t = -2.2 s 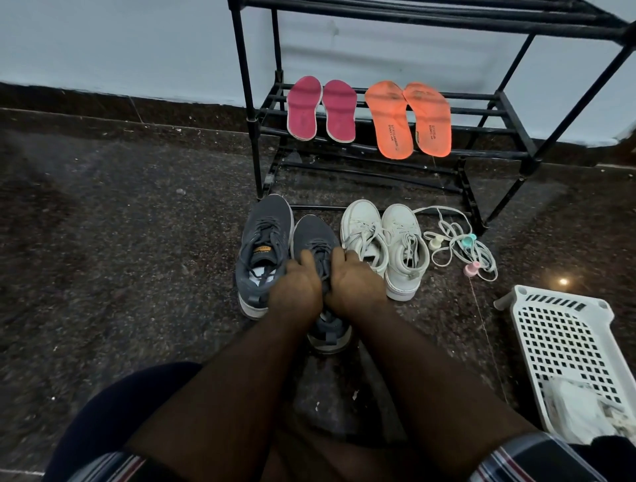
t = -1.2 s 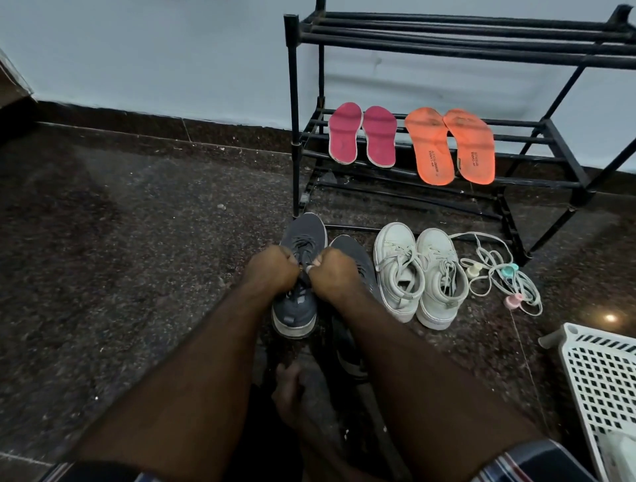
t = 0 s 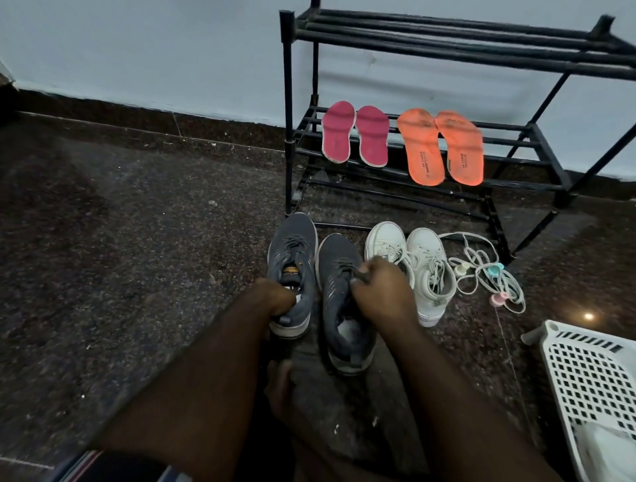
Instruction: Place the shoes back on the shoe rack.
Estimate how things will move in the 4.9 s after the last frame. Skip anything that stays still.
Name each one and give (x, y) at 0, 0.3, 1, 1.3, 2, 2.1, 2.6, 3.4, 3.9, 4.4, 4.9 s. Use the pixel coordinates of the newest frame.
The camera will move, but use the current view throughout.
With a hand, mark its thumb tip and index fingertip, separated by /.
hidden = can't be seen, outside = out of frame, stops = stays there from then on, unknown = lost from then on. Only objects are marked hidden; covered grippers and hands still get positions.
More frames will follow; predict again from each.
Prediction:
gray sneaker (left foot): (291, 273) (296, 290) (328, 87) outside outside outside outside stops
gray sneaker (right foot): (344, 301) (345, 302) (441, 106) outside (405, 12) (404, 15) (401, 6) stops
white sneaker (left foot): (388, 248) (388, 248) (388, 248) (388, 248) (388, 248) (388, 248) (388, 248) (382, 259) (373, 297) stops
left hand: (296, 299)/(274, 296) (299, 312)/(290, 311) (332, 166)/(309, 158) outside outside outside outside (377, 298)/(372, 286) (381, 287)/(377, 272) (385, 294)/(384, 301) (386, 306)/(379, 300)
right hand: (354, 281)/(361, 274) (361, 332)/(369, 324) (509, 170)/(515, 111) outside outside outside outside (404, 325)/(404, 302) (423, 294)/(414, 281) (406, 296)/(405, 298) (396, 306)/(402, 304)

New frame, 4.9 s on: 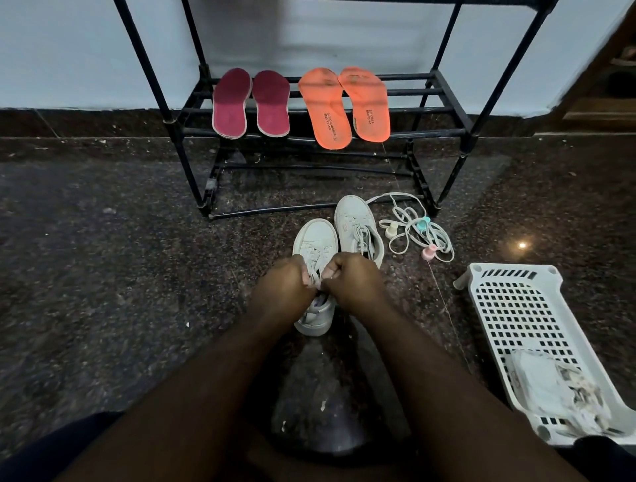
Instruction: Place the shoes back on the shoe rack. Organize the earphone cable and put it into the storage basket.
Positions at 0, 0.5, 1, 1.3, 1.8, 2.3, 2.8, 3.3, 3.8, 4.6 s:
white sneaker (left foot): (315, 275) (316, 277) (315, 274) (316, 277) (310, 260) (378, 110) outside outside outside outside
white sneaker (right foot): (359, 231) (355, 235) (360, 282) (360, 282) (361, 268) (472, 120) outside outside outside outside
left hand: (313, 285)/(304, 281) (314, 273)/(300, 268) (321, 292)/(299, 298) (319, 298)/(317, 304) (314, 298)/(315, 295) (428, 145)/(406, 164) outside outside outside (396, 315)/(386, 291)
right hand: (323, 283)/(328, 280) (353, 263)/(354, 259) (374, 273)/(389, 277) (369, 300)/(370, 299) (370, 299)/(370, 280) (556, 142)/(548, 118) outside outside outside (476, 289)/(485, 281)

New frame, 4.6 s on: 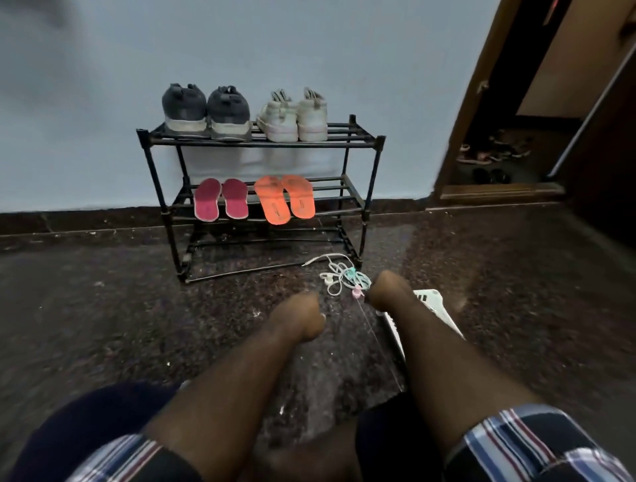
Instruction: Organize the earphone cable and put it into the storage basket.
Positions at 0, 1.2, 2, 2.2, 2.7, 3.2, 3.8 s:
white plastic basket: (429, 313) (361, 318) (304, 323) stops
white cord: (358, 281) (358, 281) (358, 281) (358, 281) (363, 281) (356, 267) (283, 264)
left hand: (321, 314)/(316, 304) (302, 312)/(300, 302) (248, 325)/(248, 295) (250, 325)/(249, 295) (268, 311)/(267, 287) (272, 297)/(267, 279) (276, 267)/(282, 260)
right hand: (367, 295)/(375, 292) (323, 332)/(322, 330) (288, 356)/(283, 351) (308, 308)/(303, 307) (366, 284)/(375, 286) (357, 248)/(355, 251) (282, 261)/(282, 261)

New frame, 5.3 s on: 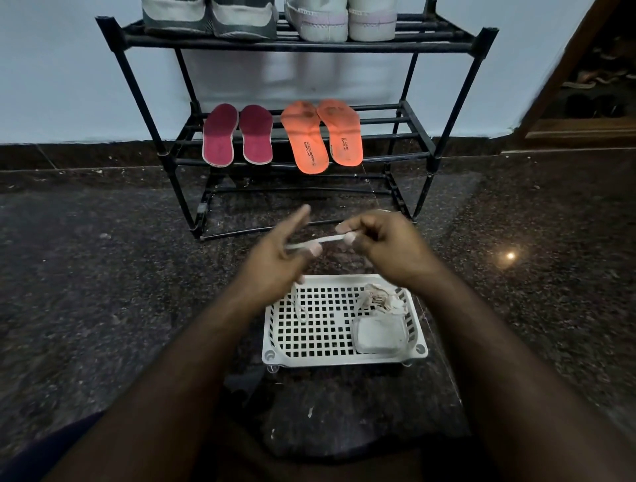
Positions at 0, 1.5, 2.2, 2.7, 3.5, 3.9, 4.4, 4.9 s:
white cord: (320, 241) (329, 246) (328, 255) (325, 238) (338, 232) (326, 273) (343, 231) (330, 257)
left hand: (315, 244)/(307, 205) (313, 247)/(326, 248) (319, 250)/(325, 252) (313, 251)/(326, 256) (329, 261)/(333, 270) (312, 250)/(320, 254) (335, 267)/(340, 271) (310, 250)/(323, 249)
right hand: (345, 238)/(338, 233) (319, 232)/(311, 231) (328, 254)/(320, 261) (327, 222)/(315, 220) (342, 216)/(329, 210) (325, 265)/(310, 277) (341, 227)/(330, 231) (326, 240)/(306, 246)

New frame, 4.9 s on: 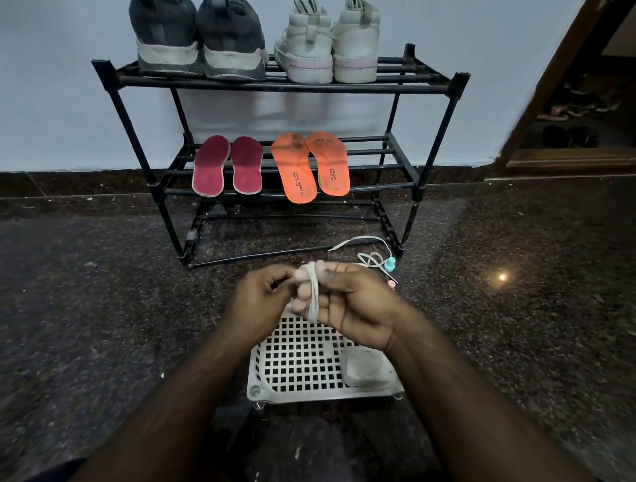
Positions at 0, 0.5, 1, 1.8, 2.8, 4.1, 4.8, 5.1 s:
white cord: (313, 290) (320, 290) (328, 266) (316, 295) (316, 312) (336, 327) (336, 315) (309, 292)
left hand: (296, 281)/(309, 280) (307, 287)/(315, 288) (316, 293)/(319, 303) (301, 283)/(314, 284) (320, 308)/(324, 280) (324, 313)/(335, 307) (323, 296)/(327, 296) (298, 280)/(301, 290)
right hand: (311, 272)/(290, 278) (320, 280)/(311, 294) (333, 246)/(318, 242) (313, 264)/(304, 285) (314, 271)/(294, 299) (327, 276)/(308, 309) (321, 279)/(318, 290) (326, 285)/(323, 262)

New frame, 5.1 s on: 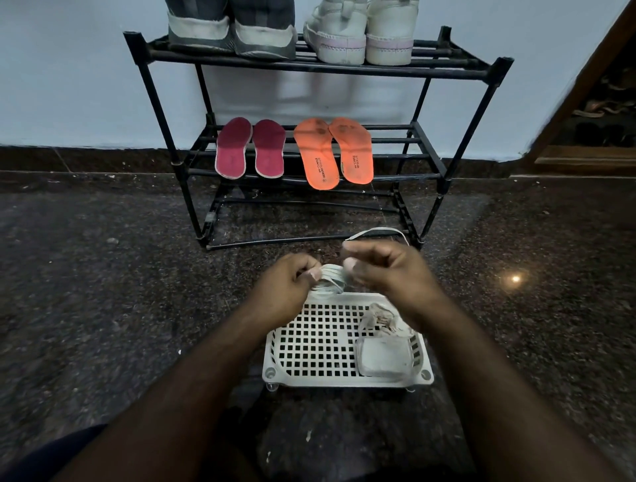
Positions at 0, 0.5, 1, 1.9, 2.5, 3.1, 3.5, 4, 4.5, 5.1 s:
white cord: (330, 279) (327, 288) (330, 289) (306, 304) (304, 313) stops
white cord: (386, 231) (386, 231) (386, 231) (386, 231) (386, 231) (386, 231) (386, 231) (386, 231) (386, 231) (377, 248)
left hand: (319, 267)/(322, 277) (318, 273)/(324, 282) (320, 280)/(329, 273) (279, 283)/(284, 286) (291, 316)/(300, 307) (300, 309)/(294, 307) (287, 311)/(291, 304) (287, 292)/(291, 289) (285, 288)/(291, 277) (289, 280)/(293, 273)
right hand: (349, 273)/(346, 249) (332, 284)/(329, 269) (337, 288)/(336, 274) (327, 308)/(322, 300) (313, 308)/(313, 304) (317, 308)/(310, 306) (313, 309)/(307, 309) (334, 292)/(323, 287) (394, 259)/(389, 253) (381, 267)/(390, 261)

